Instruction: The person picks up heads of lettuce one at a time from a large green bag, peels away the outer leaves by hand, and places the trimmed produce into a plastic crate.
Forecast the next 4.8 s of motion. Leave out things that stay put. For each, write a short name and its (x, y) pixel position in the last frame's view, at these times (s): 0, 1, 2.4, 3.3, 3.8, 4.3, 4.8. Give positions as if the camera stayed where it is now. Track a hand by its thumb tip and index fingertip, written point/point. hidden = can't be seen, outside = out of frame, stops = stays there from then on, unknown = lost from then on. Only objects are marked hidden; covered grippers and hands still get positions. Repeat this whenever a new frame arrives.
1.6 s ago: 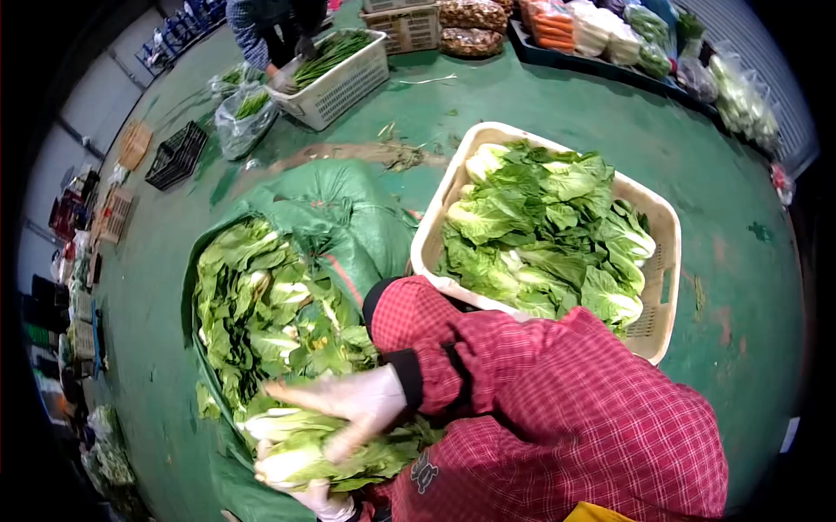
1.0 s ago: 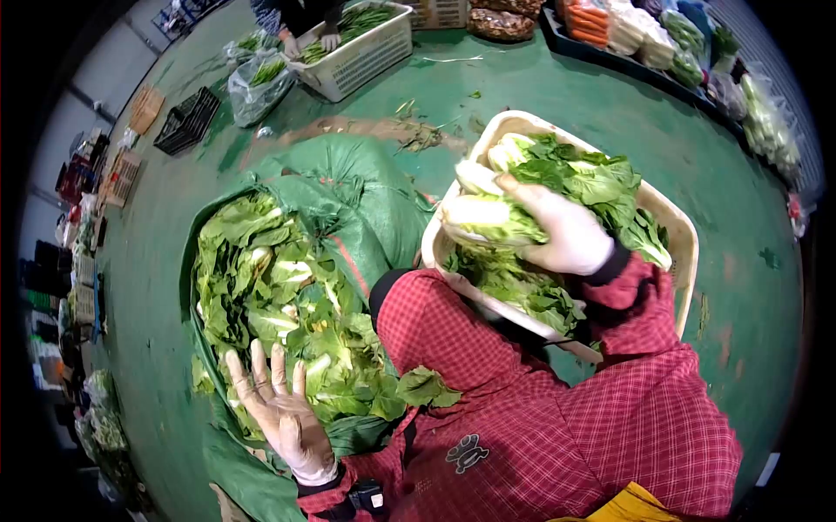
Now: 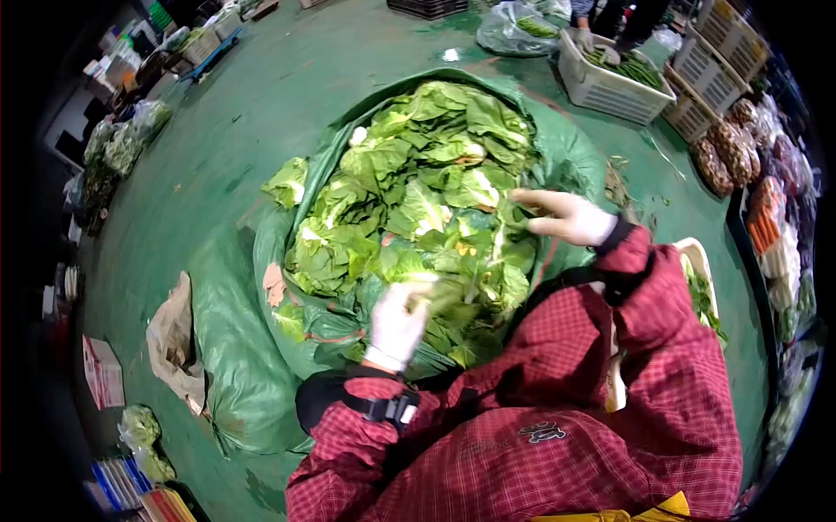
slender lettuce head: hidden (390, 233) (386, 267) (503, 368) (538, 380) (541, 358) (525, 342)
large pale lettuce head: hidden hidden (425, 193) (508, 298) (561, 308) (562, 297) (544, 296)
left hand: (427, 301)/(429, 289) (408, 266)/(347, 219) (382, 291)/(366, 242) (506, 374)/(498, 338) (533, 399)/(553, 354) (534, 369)/(550, 329) (517, 356)/(529, 320)
right hand: (531, 226)/(516, 196) (435, 238)/(424, 211) (455, 200)/(434, 175) (524, 340)/(520, 238) (570, 339)/(575, 225) (564, 325)/(580, 233) (554, 324)/(554, 239)

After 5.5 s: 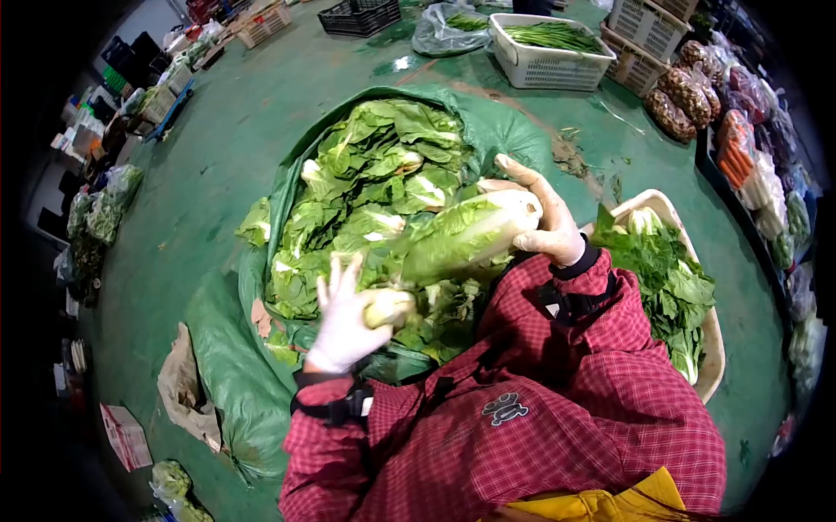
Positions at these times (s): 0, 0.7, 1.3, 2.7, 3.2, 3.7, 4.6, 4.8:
slender lettuce head: (391, 309) (461, 383) (722, 303) hidden hidden hidden hidden hidden
large pale lettuce head: (468, 235) (468, 334) (707, 261) hidden hidden hidden hidden hidden
left hand: (390, 326)/(389, 302) (429, 386)/(403, 327) (646, 208)/(609, 165) (353, 346)/(336, 341) (332, 322)/(327, 332) (326, 318)/(325, 330) (321, 310)/(316, 309) (322, 291)/(324, 294)
right hand: (519, 244)/(502, 161) (484, 356)/(468, 276) (727, 287)/(731, 253) (509, 136)/(490, 112) (305, 297)/(278, 294) (332, 235)/(297, 243) (381, 273)/(361, 247) (371, 270)/(345, 245)

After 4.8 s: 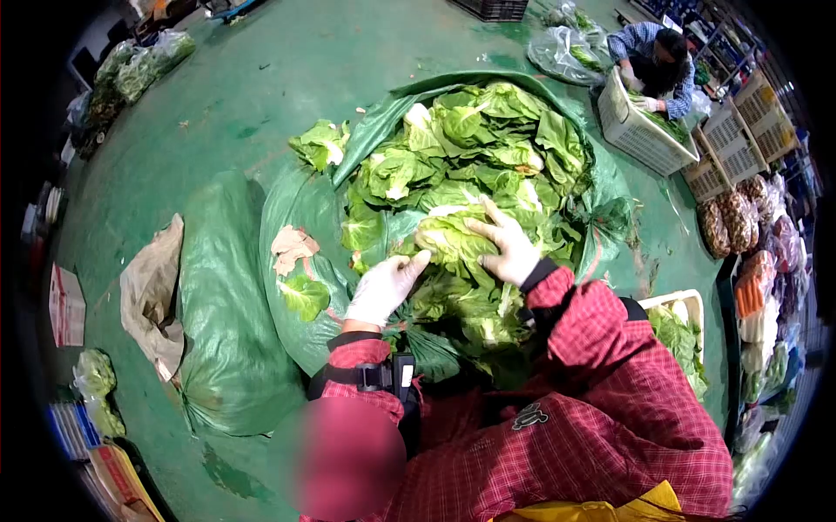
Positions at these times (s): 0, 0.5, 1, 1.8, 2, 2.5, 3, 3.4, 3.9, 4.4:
broad leafy lettuce head: (455, 241) (474, 283) (520, 330) (590, 335) (610, 336) (666, 356) (655, 340) (599, 316) (394, 329) (428, 303)
small lettuce head: hidden hidden hidden hidden hidden hidden hidden hidden (449, 228) (480, 206)
left hand: (426, 262)/(411, 262) (496, 308)/(452, 253) (513, 359)/(511, 273) (609, 330)/(561, 241) (611, 329)/(621, 257) (592, 262)/(592, 222) (642, 271)/(646, 263) (595, 355)/(580, 276) (348, 331)/(327, 288) (428, 349)/(420, 278)
right hand: (483, 260)/(468, 221) (548, 304)/(555, 229) (599, 272)/(578, 250) (587, 357)/(596, 242) (614, 355)/(612, 256) (685, 379)/(657, 288) (684, 347)/(660, 274) (604, 344)/(615, 256) (442, 228)/(418, 193) (488, 226)/(490, 209)

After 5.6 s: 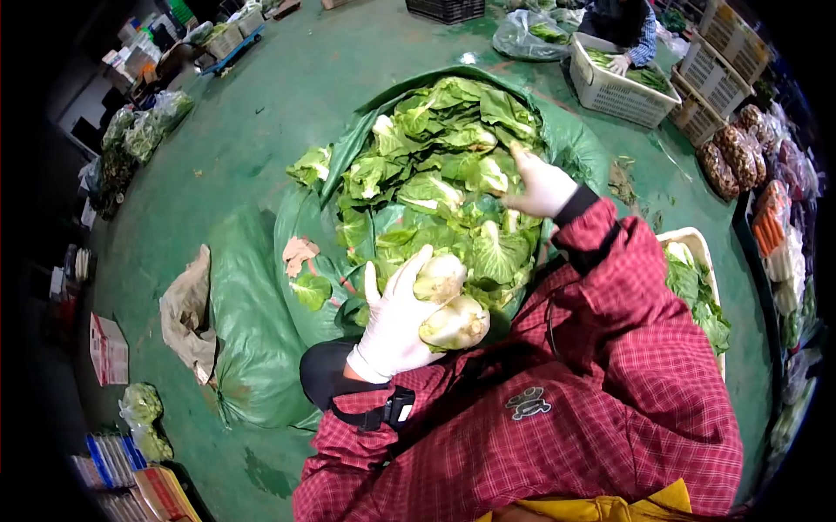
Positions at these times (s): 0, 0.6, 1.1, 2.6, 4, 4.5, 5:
broad leafy lettuce head: (456, 324) (503, 307) (511, 288) (649, 385) hidden hidden hidden
small lettuce head: (440, 278) (513, 256) (553, 235) (642, 362) hidden hidden hidden
crinkled lettuce head: hidden hidden hidden hidden (434, 267) (409, 248) (402, 238)
left hand: (463, 336)/(457, 277) (484, 310)/(496, 275) (502, 307)/(513, 262) (406, 272)/(381, 259) (372, 230)/(392, 209) (401, 225)/(394, 212) (381, 212)/(377, 207)
right hand: (504, 198)/(513, 145) (527, 272)/(521, 215) (556, 229)/(575, 190) (650, 386)/(657, 359) (472, 241)/(449, 235) (405, 237)/(383, 204) (416, 223)/(399, 186)

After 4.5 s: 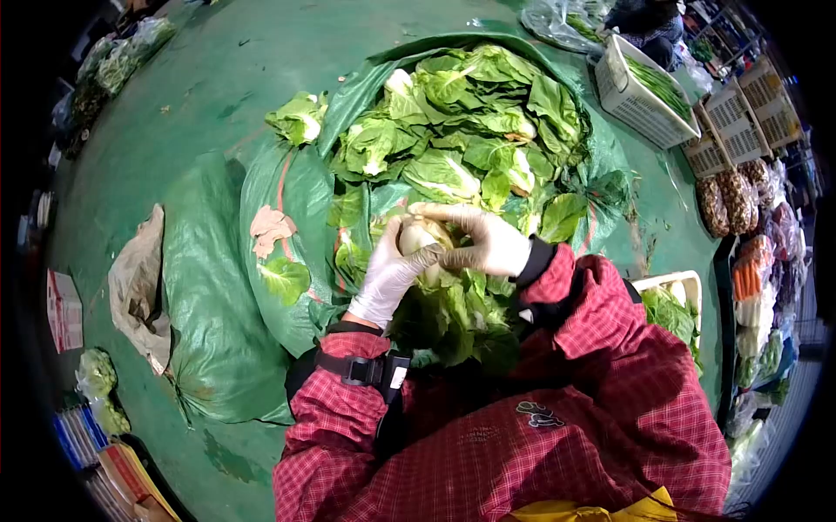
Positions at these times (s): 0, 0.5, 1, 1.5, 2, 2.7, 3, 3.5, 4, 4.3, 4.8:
crinkled lettuce head: (444, 274) (433, 256) (441, 263) (403, 247) (393, 237) (467, 333) (472, 343) (479, 370) (475, 436) (547, 458) (719, 428)
white-stemmed lettuce head: (372, 145) (372, 145) (372, 145) (372, 145) (445, 151) (454, 270) (467, 283) (482, 329) (534, 396) (609, 402) (748, 400)
outer lettuce leaf: hidden hidden hidden hidden hidden (396, 266) (496, 158) hidden hidden hidden hidden
left hand: (439, 244)/(421, 213) (410, 218)/(397, 201) (434, 261)/(432, 219) (422, 258)/(397, 209) (405, 251)/(393, 203) (477, 355)/(474, 310) (478, 356)/(480, 315) (488, 379)/(488, 343) (470, 460)/(501, 416) (575, 429)/(584, 354) (725, 459)/(763, 353)
right hand: (442, 259)/(417, 208) (468, 251)/(441, 184) (479, 268)/(441, 213) (378, 186)/(337, 151) (451, 131)/(434, 124) (549, 248)/(519, 152) (493, 216)/(486, 172) (504, 325)/(455, 292) (555, 329)/(549, 224) (562, 412)/(613, 328) (687, 445)/(731, 366)

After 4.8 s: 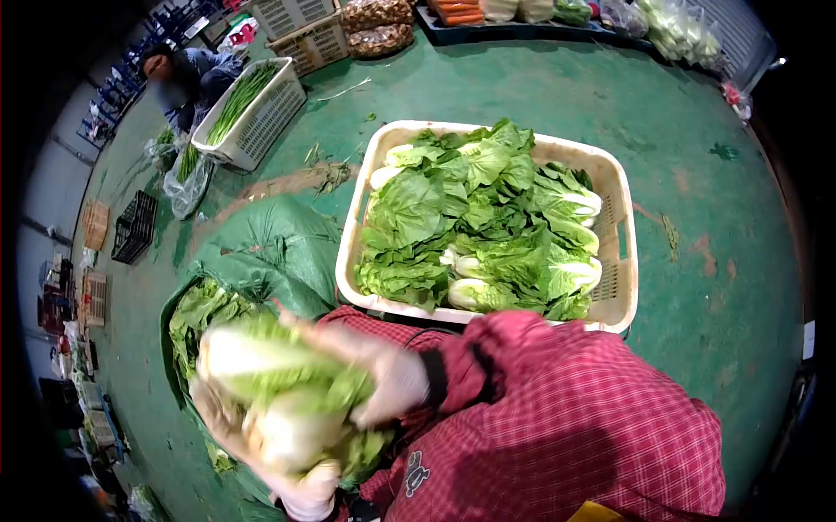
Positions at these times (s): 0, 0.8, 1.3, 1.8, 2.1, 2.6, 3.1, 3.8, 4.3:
loose-leafed lettuce head: (219, 457) (219, 457) (216, 453) (204, 483) (208, 478) (238, 465) (241, 451) (271, 443) (284, 454)
left hand: (335, 467)/(195, 375) (243, 505)/(248, 502) (213, 455)/(218, 482) (206, 482)/(206, 481) (222, 485)/(215, 487) (234, 490)/(232, 475) (228, 489)/(196, 487) (241, 471)/(229, 441) (244, 471)/(242, 440)
right hand: (356, 443)/(286, 321) (268, 243)/(218, 212) (278, 423)/(262, 414) (284, 417)/(268, 407) (230, 482)/(218, 466) (262, 477)/(213, 483) (254, 461)/(229, 442) (250, 463)/(248, 445) (239, 441)/(226, 446)

